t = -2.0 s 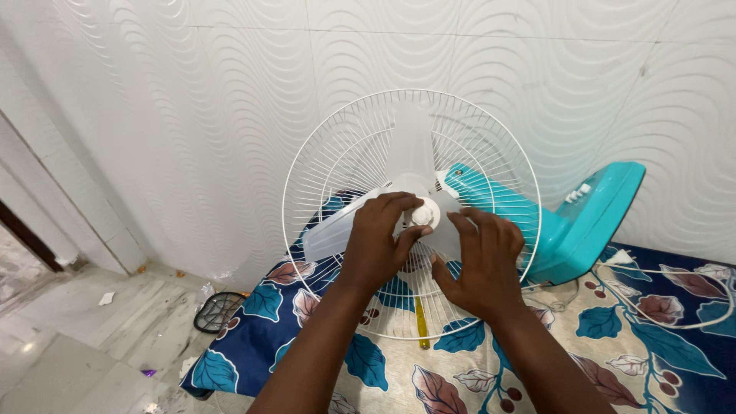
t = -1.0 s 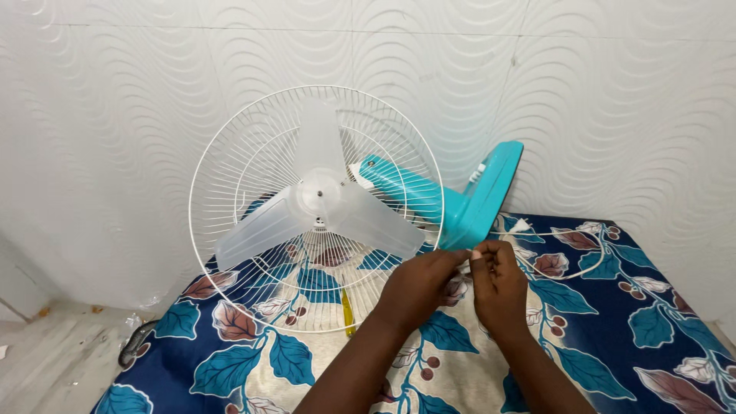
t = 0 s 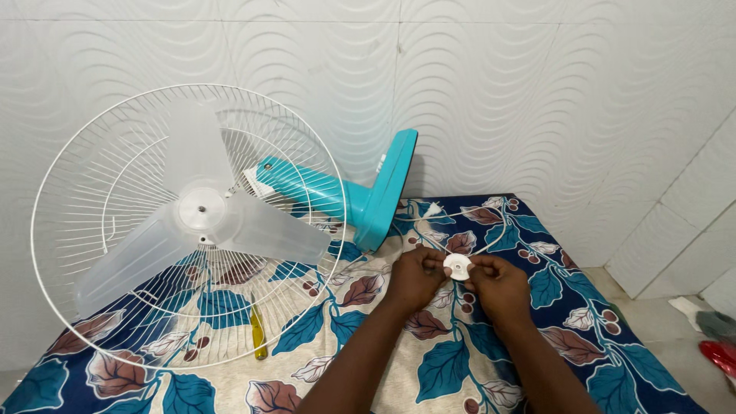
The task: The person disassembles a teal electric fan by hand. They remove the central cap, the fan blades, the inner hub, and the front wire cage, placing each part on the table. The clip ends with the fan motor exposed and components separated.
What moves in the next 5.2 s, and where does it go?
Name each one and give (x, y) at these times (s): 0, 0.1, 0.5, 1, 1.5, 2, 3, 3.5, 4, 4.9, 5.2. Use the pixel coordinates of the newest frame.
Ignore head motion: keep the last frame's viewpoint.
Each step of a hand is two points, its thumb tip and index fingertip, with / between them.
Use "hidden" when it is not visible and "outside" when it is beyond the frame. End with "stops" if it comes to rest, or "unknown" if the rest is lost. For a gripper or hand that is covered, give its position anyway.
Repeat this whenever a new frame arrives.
white round blade cap: (458, 267) (463, 267) (495, 266) (525, 264) stops
translucent three-blade fan propeller: (202, 209) (202, 209) (202, 209) (202, 209) (202, 209) (202, 209) (202, 209) (202, 209) (202, 209) (209, 194) (213, 196)
left hand: (451, 270)/(446, 259) (456, 275)/(450, 261) (486, 277)/(482, 259) (516, 276)/(516, 259) (519, 273)/(516, 261) (523, 275)/(520, 259) (446, 269)/(442, 258) (392, 255)/(395, 243) (283, 210)/(293, 192) (191, 235)/(201, 246) (193, 218)/(209, 229)
right hand: (471, 268)/(471, 261) (477, 267)/(478, 262) (509, 267)/(509, 261) (539, 267)/(540, 263) (542, 268)/(543, 266) (540, 264)/(542, 262) (492, 255)/(496, 253) (393, 241)/(394, 237) (353, 232)/(360, 223) (256, 226)/(268, 208) (255, 220)/(252, 212)

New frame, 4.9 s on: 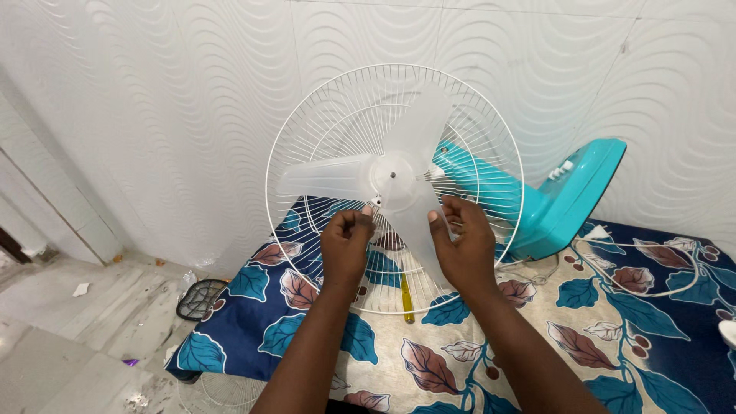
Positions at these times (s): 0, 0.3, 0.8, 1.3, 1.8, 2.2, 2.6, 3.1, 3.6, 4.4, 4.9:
left hand: (368, 210)/(369, 221) (373, 195)/(378, 208) (378, 191)/(383, 187) (384, 190)/(387, 185) (382, 184)/(387, 181) (381, 185)/(383, 180) (381, 178)/(386, 172) (380, 177)/(389, 176) (378, 172)/(386, 171) (381, 175)/(386, 173) (376, 179)/(375, 179)
right hand: (431, 215)/(443, 200) (426, 209)/(418, 200) (425, 206)/(410, 186) (416, 215)/(407, 187) (416, 217)/(409, 185) (416, 215)/(407, 187) (411, 213)/(403, 194) (409, 213)/(401, 200) (411, 211)/(399, 199) (409, 217)/(397, 206) (412, 224)/(401, 214)

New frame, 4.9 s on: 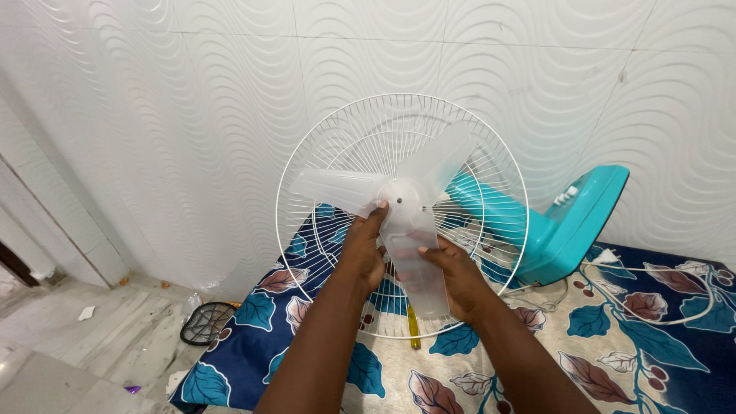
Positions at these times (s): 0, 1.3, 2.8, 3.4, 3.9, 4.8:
translucent three-blade fan propeller: (399, 200) (417, 212) (529, 293) (606, 355) (681, 376) outside
left hand: (383, 205)/(381, 203) (334, 198)/(315, 192) (514, 248)/(488, 267) (585, 309)/(574, 324) (664, 331)/(643, 348) (641, 315)/(619, 304)
right hand: (420, 251)/(408, 239) (446, 259)/(432, 243) (577, 322)/(575, 327) (673, 375)/(648, 382) outside outside

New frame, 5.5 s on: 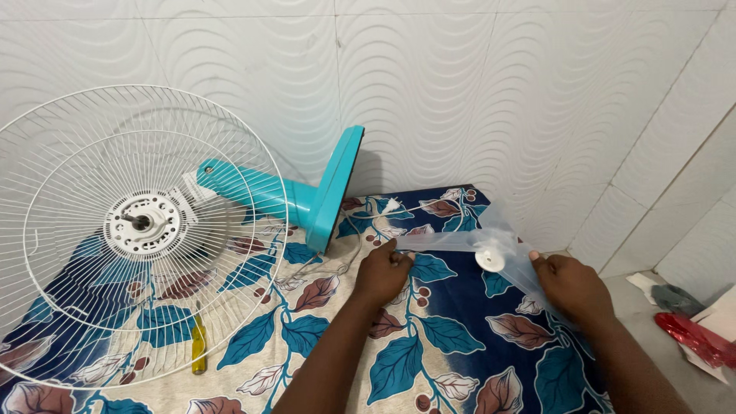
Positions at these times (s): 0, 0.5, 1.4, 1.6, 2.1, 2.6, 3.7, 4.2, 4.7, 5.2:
translucent three-blade fan propeller: (495, 244) (489, 245) (480, 245) (479, 245) (479, 244) (452, 245) stops
white hub lock nut: (141, 222) (141, 222) (141, 222) (141, 222) (141, 222) (141, 222) (141, 222) (141, 222) (141, 222) (152, 211)
left hand: (413, 257)/(392, 239) (393, 248)/(384, 250) (394, 250)/(387, 241) (400, 247)/(391, 236) (418, 252)/(403, 237) (418, 259)/(406, 235) (205, 259)/(200, 244) (160, 257)/(147, 239) (156, 234)/(141, 199) (148, 232)/(148, 193)
right hand: (534, 253)/(544, 277) (527, 255)/(536, 278) (518, 260)/(524, 256) (517, 262)/(524, 252) (516, 262)/(523, 245) (466, 258)/(479, 226) (236, 265)/(237, 251) (198, 252)/(197, 233) (181, 221)/(167, 192) (186, 215)/(164, 194)

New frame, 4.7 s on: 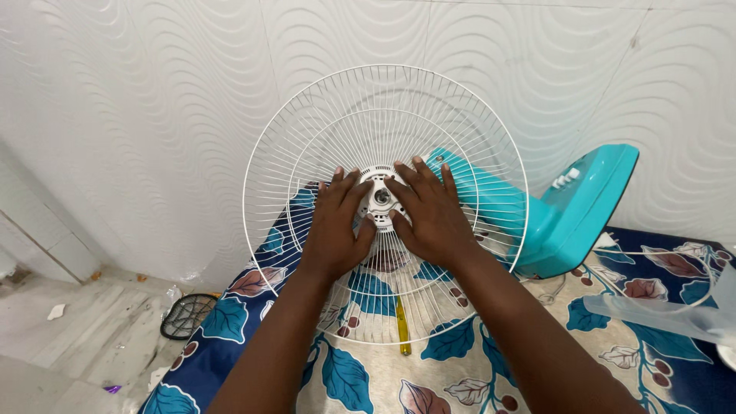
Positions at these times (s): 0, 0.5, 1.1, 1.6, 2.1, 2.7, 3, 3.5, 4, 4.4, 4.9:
right hand: (394, 213)/(389, 181) (398, 208)/(386, 182) (399, 210)/(385, 184) (396, 209)/(384, 184) (397, 213)/(383, 188) (398, 209)/(400, 198) (397, 212)/(398, 197) (378, 228)/(398, 194) (373, 228)/(398, 195) (372, 230)/(399, 201) (379, 228)/(398, 197)

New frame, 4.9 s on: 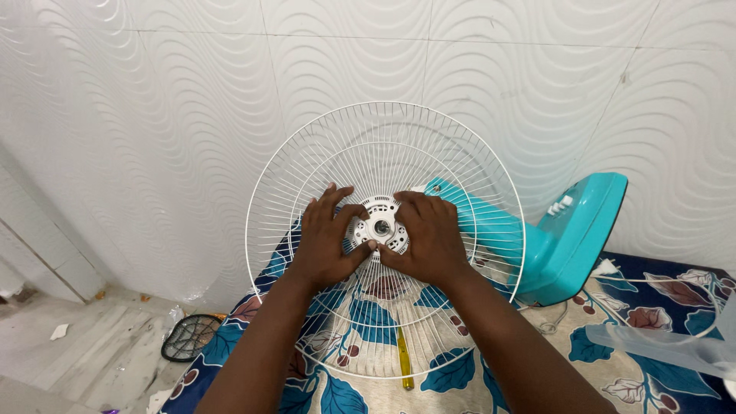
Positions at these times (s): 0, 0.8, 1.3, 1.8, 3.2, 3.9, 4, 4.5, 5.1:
left hand: (374, 245)/(364, 214) (372, 248)/(362, 210) (367, 244)/(371, 208) (374, 244)/(365, 213) (377, 249)/(360, 229) (373, 240)/(363, 213) (371, 239)/(368, 206) (373, 241)/(367, 212) (380, 245)/(362, 218)
right hand: (380, 249)/(399, 217) (397, 244)/(391, 205) (399, 236)/(382, 212) (399, 228)/(398, 211) (393, 251)/(387, 211) (400, 236)/(381, 215) (402, 234)/(382, 214) (402, 233)/(397, 217) (387, 251)/(396, 214)

